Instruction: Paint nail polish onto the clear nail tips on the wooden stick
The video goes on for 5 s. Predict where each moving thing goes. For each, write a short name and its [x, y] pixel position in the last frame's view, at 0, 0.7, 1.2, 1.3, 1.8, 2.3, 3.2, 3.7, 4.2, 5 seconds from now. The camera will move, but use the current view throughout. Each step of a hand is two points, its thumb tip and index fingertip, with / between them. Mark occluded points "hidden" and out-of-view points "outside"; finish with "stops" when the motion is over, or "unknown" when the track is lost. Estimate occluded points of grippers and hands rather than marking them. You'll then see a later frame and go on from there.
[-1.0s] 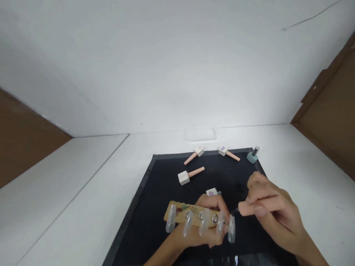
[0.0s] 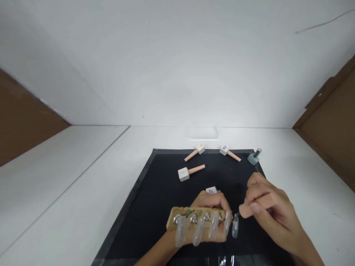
wooden stick with clear nail tips: [201, 218] [200, 220] [197, 212] [196, 211] [197, 214] [197, 212] [198, 211] [194, 216] [188, 217] [196, 216]
peach nail polish brush cap: [257, 205] [257, 219] [261, 180] [265, 189] [264, 204] [266, 204] [274, 197] [274, 191] [294, 242] [270, 214]
left hand: [232, 226]/[222, 223] [231, 229]/[222, 226] [225, 230]/[219, 220] [228, 231]/[219, 218] [234, 241]/[221, 221] [237, 238]/[220, 220] [238, 237]/[221, 218] [238, 246]/[219, 223] [227, 247]/[214, 226] [228, 239]/[222, 224]
right hand: [247, 204]/[252, 223] [250, 208]/[250, 230] [261, 184]/[251, 184] [258, 183]/[247, 195] [257, 195]/[249, 222] [267, 206]/[245, 219] [273, 197]/[251, 202] [258, 193]/[248, 186] [285, 245]/[274, 265] [251, 216]/[257, 237]

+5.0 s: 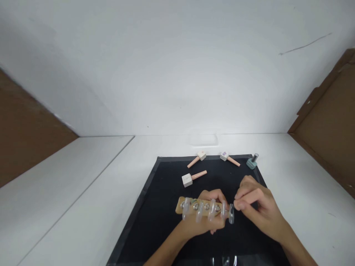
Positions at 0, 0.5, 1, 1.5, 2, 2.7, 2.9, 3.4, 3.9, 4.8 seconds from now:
wooden stick with clear nail tips: [204, 208] [207, 210] [203, 209] [202, 206] [205, 204] [207, 202] [207, 202] [208, 201] [208, 201] [203, 194]
peach nail polish brush cap: [248, 199] [246, 208] [251, 204] [250, 196] [250, 193] [245, 201] [248, 203] [250, 193] [247, 189] [232, 192]
left hand: [227, 223]/[222, 213] [232, 225]/[223, 214] [227, 226]/[222, 214] [227, 230]/[220, 215] [222, 222]/[220, 213] [222, 219]/[219, 212] [222, 217]/[218, 212] [223, 218]/[222, 211] [227, 218]/[222, 211] [228, 192]/[216, 191]
right hand: [237, 201]/[241, 212] [235, 205]/[240, 216] [246, 207]/[241, 213] [249, 199]/[239, 201] [250, 199]/[240, 202] [245, 202]/[238, 207] [246, 204]/[238, 209] [244, 199]/[239, 206] [242, 192]/[239, 202] [221, 205]/[224, 187]

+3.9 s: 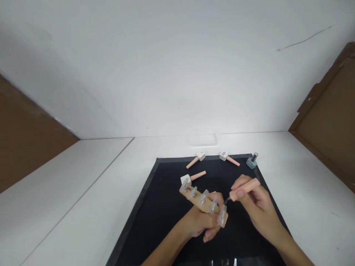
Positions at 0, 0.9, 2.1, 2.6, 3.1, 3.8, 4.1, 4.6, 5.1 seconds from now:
wooden stick with clear nail tips: [204, 203] [198, 195] [201, 199] [210, 209] [209, 211] stops
peach nail polish brush cap: [243, 190] [229, 193] [265, 183] [251, 207] [248, 201] [245, 203] [247, 199] [245, 198] [243, 208]
left hand: [223, 222]/[218, 213] [224, 194]/[212, 192] [216, 199]/[212, 200] [225, 216]/[219, 216] [230, 219]/[220, 219] [229, 217]/[221, 217] [231, 220]/[221, 218] [231, 224]/[221, 220] [226, 223]/[219, 216]
right hand: [238, 193]/[235, 204] [216, 208]/[221, 188] [254, 185]/[247, 179] [244, 215]/[237, 226] [231, 205]/[238, 222] [233, 201]/[237, 219] [237, 199]/[241, 213] [235, 197]/[240, 209] [231, 207]/[237, 218]

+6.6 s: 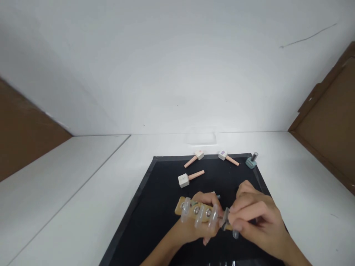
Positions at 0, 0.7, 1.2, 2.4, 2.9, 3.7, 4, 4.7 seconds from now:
left hand: [228, 226]/[215, 221] [227, 230]/[212, 219] [223, 227]/[212, 220] [223, 233]/[210, 226] [224, 230]/[212, 222] [225, 224]/[217, 218] [223, 220]/[217, 218] [222, 221]/[218, 218]
right hand: [236, 217]/[235, 224] [240, 215]/[237, 221] [242, 217]/[233, 221] [242, 220]/[236, 224] [242, 222]/[236, 228] [238, 221]/[235, 229] [239, 217]/[232, 226] [242, 220]/[236, 227]

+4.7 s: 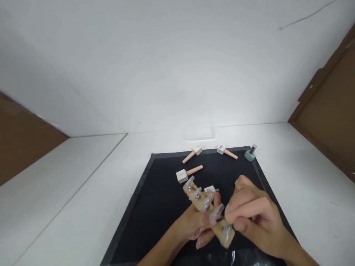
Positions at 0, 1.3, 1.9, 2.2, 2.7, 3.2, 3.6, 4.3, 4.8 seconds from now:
peach nail polish brush cap: [245, 209] [249, 205] [246, 208] [243, 209] [251, 201] [247, 193] [238, 190] [232, 205] [237, 197]
left hand: [215, 218]/[213, 215] [216, 217]/[216, 211] [215, 218]/[212, 214] [215, 218]/[211, 216] [208, 216]/[206, 214] [204, 217]/[203, 214] [200, 217]/[205, 213] [204, 211]/[207, 209] [202, 212]/[205, 212]
right hand: [235, 219]/[230, 226] [231, 211]/[230, 224] [231, 211]/[232, 224] [229, 208]/[233, 222] [235, 204]/[229, 217] [241, 196]/[233, 193] [237, 188]/[228, 184] [223, 209]/[220, 209] [223, 199]/[223, 201]

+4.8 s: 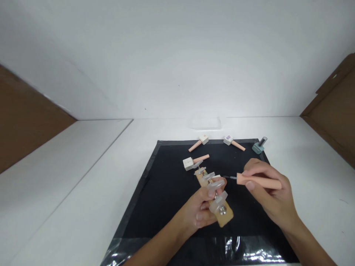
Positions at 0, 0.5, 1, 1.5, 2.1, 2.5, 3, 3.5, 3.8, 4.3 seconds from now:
peach nail polish brush cap: [256, 181] [260, 189] [256, 199] [256, 196] [273, 190] [262, 195] [262, 190] [259, 198] [261, 191] [260, 194]
left hand: [214, 194]/[216, 195] [212, 190]/[208, 191] [212, 194]/[213, 193] [213, 196]/[210, 195] [228, 208]/[218, 202] [232, 204]/[223, 199] [228, 209]/[223, 203] stops
right hand: [240, 182]/[241, 184] [256, 188]/[246, 186] [255, 216]/[239, 203] [255, 209]/[240, 200] [267, 177]/[262, 204] [249, 184]/[261, 214] [245, 180]/[259, 210] [241, 187]/[259, 215] [244, 182]/[257, 209] [246, 181]/[258, 212]

